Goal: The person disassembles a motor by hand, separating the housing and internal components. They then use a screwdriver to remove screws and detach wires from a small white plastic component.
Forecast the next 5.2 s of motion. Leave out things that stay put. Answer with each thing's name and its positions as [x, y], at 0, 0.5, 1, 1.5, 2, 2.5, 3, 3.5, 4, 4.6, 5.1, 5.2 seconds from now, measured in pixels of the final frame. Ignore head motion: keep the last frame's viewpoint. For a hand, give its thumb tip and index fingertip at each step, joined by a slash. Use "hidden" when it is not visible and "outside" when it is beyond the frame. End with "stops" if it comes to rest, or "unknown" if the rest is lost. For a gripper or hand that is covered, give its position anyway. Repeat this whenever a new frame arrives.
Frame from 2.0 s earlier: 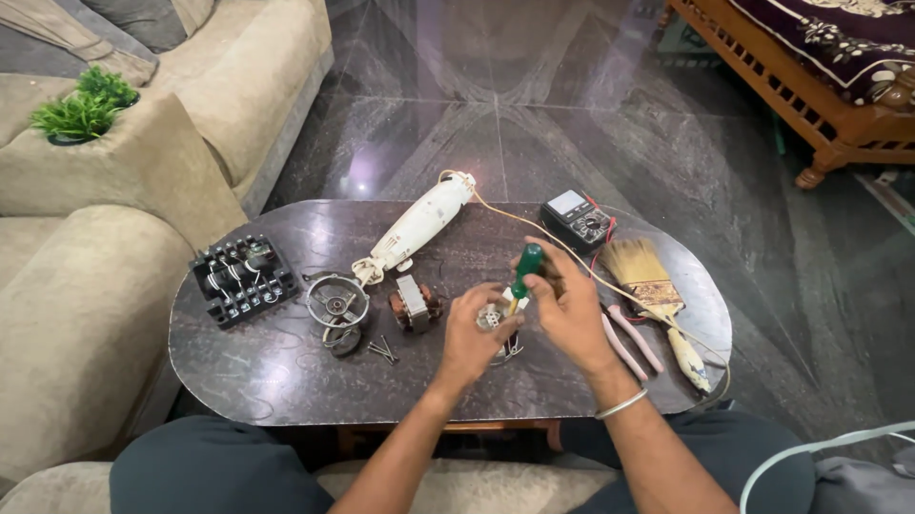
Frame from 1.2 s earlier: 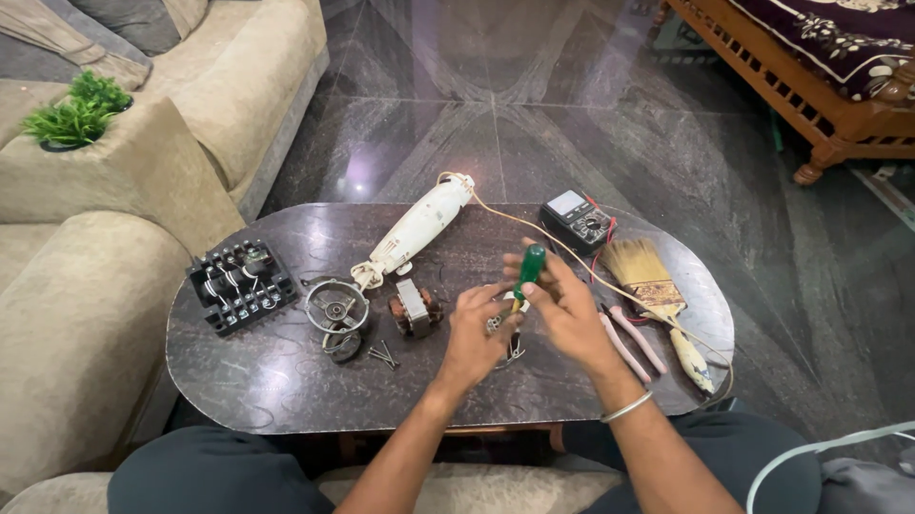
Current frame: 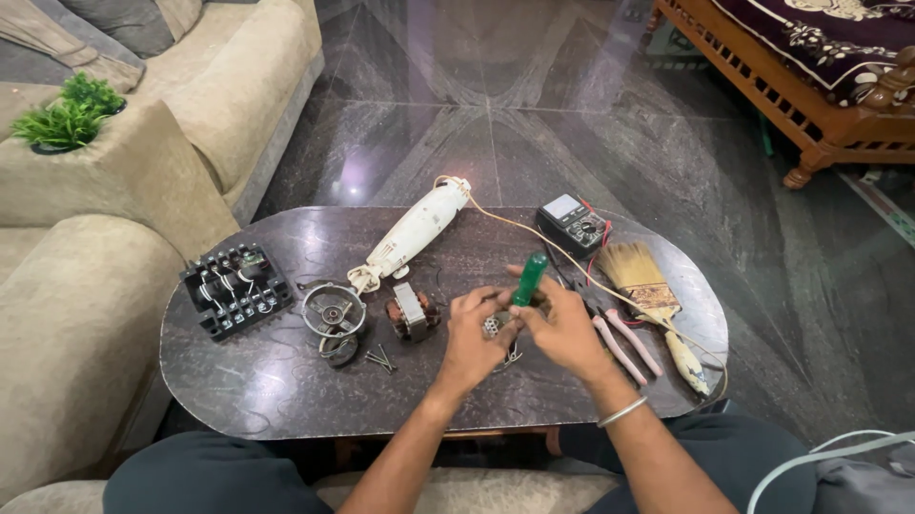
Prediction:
green-handled screwdriver: [523, 294] [515, 284] [519, 287] [523, 294] [510, 300] [513, 303] [446, 301] [450, 297] [448, 294] [450, 295] [499, 293] [543, 306]
round metal motor housing with cross bracket: [505, 353] [503, 356] [504, 356] [504, 353] [508, 363] [499, 364] [491, 366] [492, 363] [496, 355] [496, 355] [503, 352] [505, 352]
left hand: [518, 325]/[512, 298] [512, 327]/[500, 319] [514, 327]/[498, 318] [515, 332]/[507, 313] [521, 335]/[508, 327] [522, 331]/[508, 324] [493, 309]/[490, 306] [493, 312]/[493, 317] [492, 312]/[494, 315] [494, 313]/[496, 315] [524, 329]/[511, 328] [535, 349]/[522, 336]
right hand: [514, 311]/[509, 269] [507, 314]/[520, 277] [516, 315]/[510, 284] [507, 314]/[508, 283] [538, 354]/[539, 347] [510, 353]/[513, 344] [506, 357]/[506, 344] [500, 352]/[509, 347] [585, 342]/[588, 333] [599, 335]/[596, 326] [560, 330]/[556, 301] [541, 341]/[540, 305]

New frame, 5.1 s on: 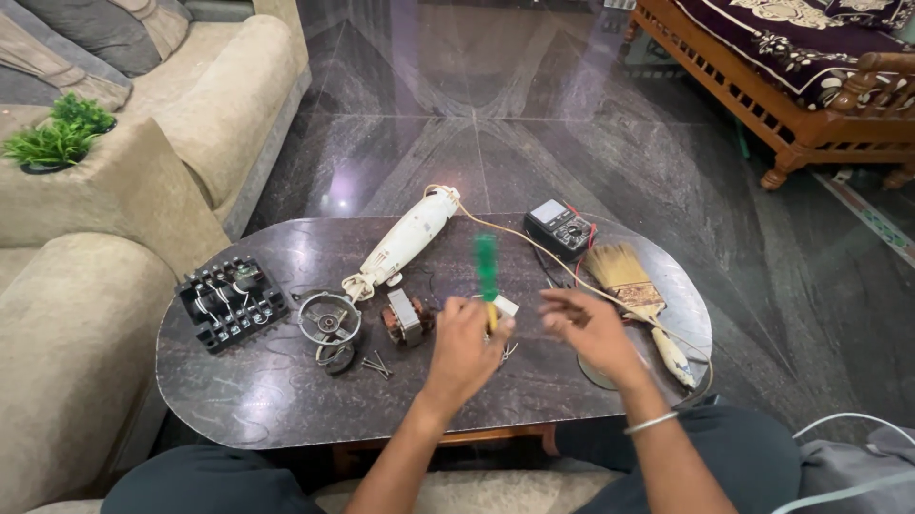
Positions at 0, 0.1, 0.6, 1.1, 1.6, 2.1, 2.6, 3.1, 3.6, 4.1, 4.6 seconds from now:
green-handled screwdriver: [489, 290] [532, 301] [599, 285] [593, 286] [585, 291] [581, 289] [565, 296] [553, 301] [519, 295] [508, 290] [512, 281]
small white plastic component with wires: [505, 311] [505, 311] [509, 313] [505, 333] [506, 333] [493, 334] [485, 318] [488, 317] [488, 322] [504, 331] [505, 324]
left hand: [514, 323]/[502, 322] [525, 342]/[513, 330] [502, 345]/[493, 295] [479, 339]/[500, 294] [524, 349]/[479, 313] [480, 346]/[496, 313] [465, 327]/[452, 292] [481, 330]/[467, 294] [485, 337]/[475, 303] [514, 335]/[501, 307] [508, 319]/[499, 317]
right hand: [548, 323]/[544, 296] [531, 334]/[528, 301] [583, 286]/[581, 280] [573, 291]/[573, 283] [566, 295]/[567, 286] [563, 294]/[567, 283] [549, 303]/[559, 277] [540, 307]/[550, 282] [514, 307]/[510, 270] [506, 308]/[499, 299] [519, 265]/[513, 239]

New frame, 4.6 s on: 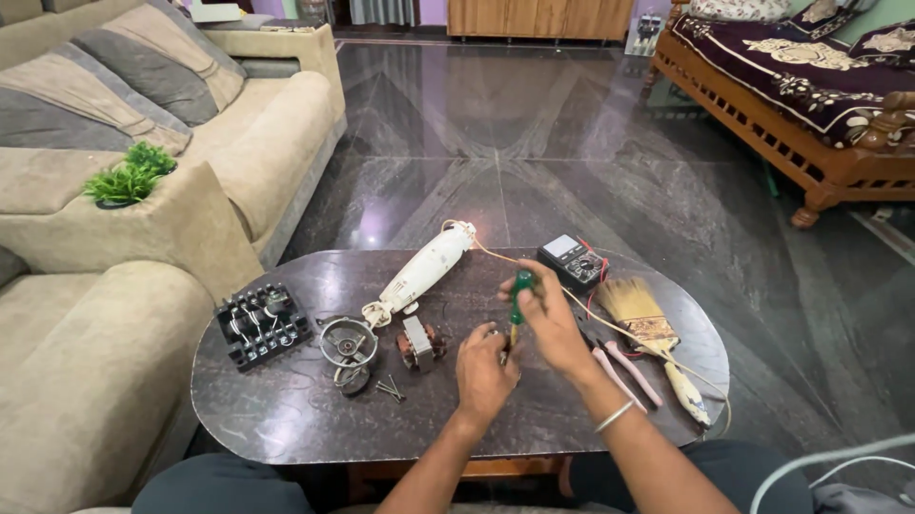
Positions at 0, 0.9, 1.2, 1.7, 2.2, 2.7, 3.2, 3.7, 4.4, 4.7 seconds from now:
green-handled screwdriver: [518, 310] [535, 321] [523, 324] [525, 320] [518, 315] [515, 310] [514, 313] [517, 313] [526, 305] [529, 307]
left hand: [517, 348]/[508, 347] [524, 353]/[520, 337] [521, 352]/[518, 346] [523, 351]/[518, 344] [521, 352]/[513, 346] [519, 354]/[510, 352] [516, 342]/[516, 330] [517, 335]/[499, 338] [523, 342]/[518, 339] [526, 340]/[516, 341]
right hand: [524, 295]/[520, 270] [566, 260]/[543, 279] [531, 287]/[533, 283] [559, 278]/[532, 276] [521, 305]/[519, 283] [509, 318]/[523, 297] [519, 318]/[512, 291] [504, 332]/[522, 315] [514, 324]/[522, 301] [515, 322]/[517, 298]

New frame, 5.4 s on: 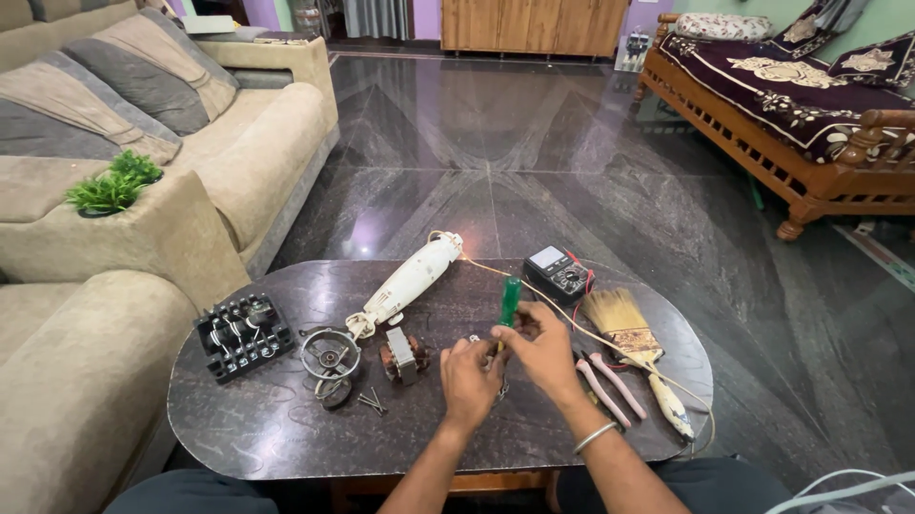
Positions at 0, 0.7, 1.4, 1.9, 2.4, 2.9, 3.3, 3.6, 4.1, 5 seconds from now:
green-handled screwdriver: [508, 316] [501, 321] [494, 322] [500, 320] [494, 324] [498, 325] [534, 302] [562, 299] [533, 339] [544, 329]
small white plastic component with wires: [476, 341] [475, 343] [475, 345] [485, 365] [475, 343] [496, 370] [501, 355] [493, 359] [480, 365] [461, 371]
round metal motor housing with cross bracket: [500, 388] [498, 387] [496, 388] [496, 386] [496, 386] [507, 382] [523, 371] [517, 369] [511, 364] [486, 362]
left hand: [506, 354]/[500, 351] [507, 351]/[496, 354] [500, 356]/[499, 351] [502, 363]/[489, 354] [501, 357]/[493, 351] [494, 360]/[498, 346] [511, 377]/[509, 362] [504, 382]/[488, 357] [498, 385]/[469, 352] [472, 383]/[452, 357]
right hand: [496, 330]/[509, 307] [493, 341]/[491, 315] [501, 332]/[489, 308] [495, 335]/[492, 308] [487, 348]/[491, 310] [507, 329]/[499, 312] [546, 300]/[539, 284] [553, 299]/[551, 300] [522, 356]/[521, 344] [534, 340]/[539, 333]

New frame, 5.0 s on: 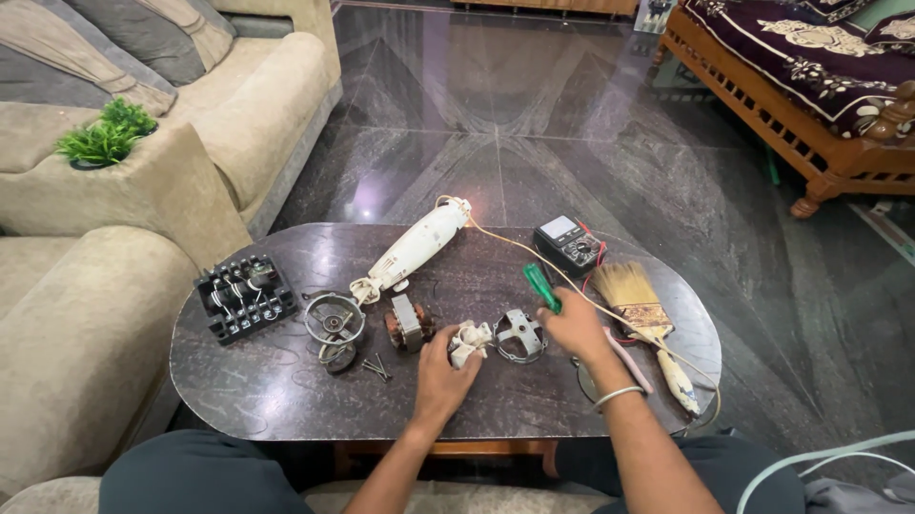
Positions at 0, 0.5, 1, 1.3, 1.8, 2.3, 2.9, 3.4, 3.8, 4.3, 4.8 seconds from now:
green-handled screwdriver: [552, 303] [543, 306] [519, 311] [517, 319] [509, 336] [512, 338] [586, 321] [582, 325] [574, 302] [551, 320] [544, 324]
small white plastic component with wires: [467, 341] [464, 340] [470, 344] [474, 352] [468, 362] [472, 368] [463, 356] [464, 362] [468, 370] [463, 368] [461, 374]
left hand: [478, 354]/[458, 327] [458, 333]/[463, 334] [460, 341]/[468, 335] [460, 345]/[468, 339] [466, 356]/[470, 353] [474, 368]/[471, 360] [466, 355]/[464, 348] [467, 358]/[468, 353] [463, 357]/[470, 364] [459, 347]/[466, 368] [449, 337]/[450, 376]
right hand: [541, 313]/[547, 307] [522, 317]/[523, 306] [497, 324]/[496, 313] [495, 333]/[492, 321] [497, 357]/[486, 352] [492, 358]/[493, 352] [585, 340]/[581, 319] [581, 338]/[583, 326] [553, 300]/[554, 302] [552, 299]/[554, 307] [565, 299]/[561, 317]

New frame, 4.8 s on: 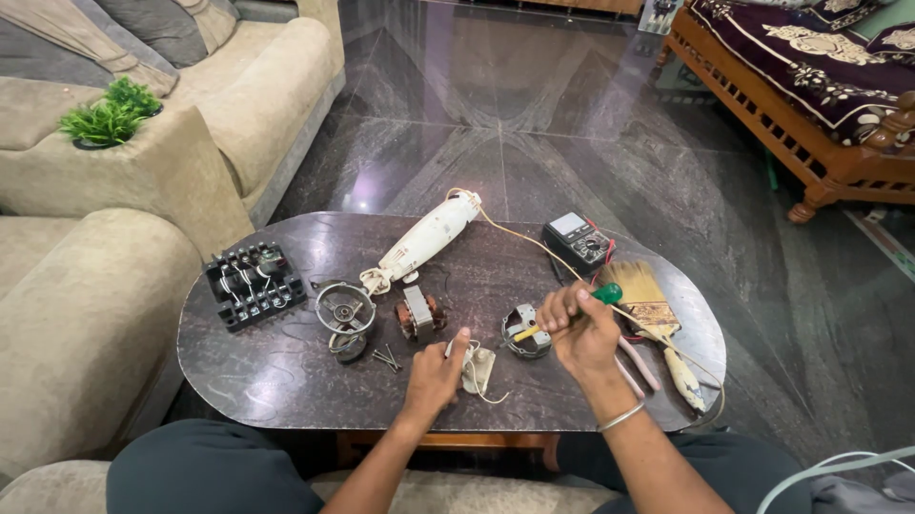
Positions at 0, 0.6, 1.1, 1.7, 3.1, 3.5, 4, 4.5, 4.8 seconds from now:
green-handled screwdriver: [562, 318] [559, 320] [556, 319] [561, 315] [561, 318] [546, 309] [534, 307] stops
left hand: [465, 330]/[463, 368] [469, 334]/[461, 361] [484, 339]/[468, 361] [499, 338]/[481, 352] [471, 328]/[459, 347] stops
right hand: [584, 294]/[578, 312] [580, 293]/[574, 314] [626, 278]/[572, 318] [603, 266]/[590, 297] [605, 271]/[588, 297] [571, 271]/[572, 264] [547, 288]/[556, 265] [561, 300]/[564, 284] [537, 298]/[549, 274]

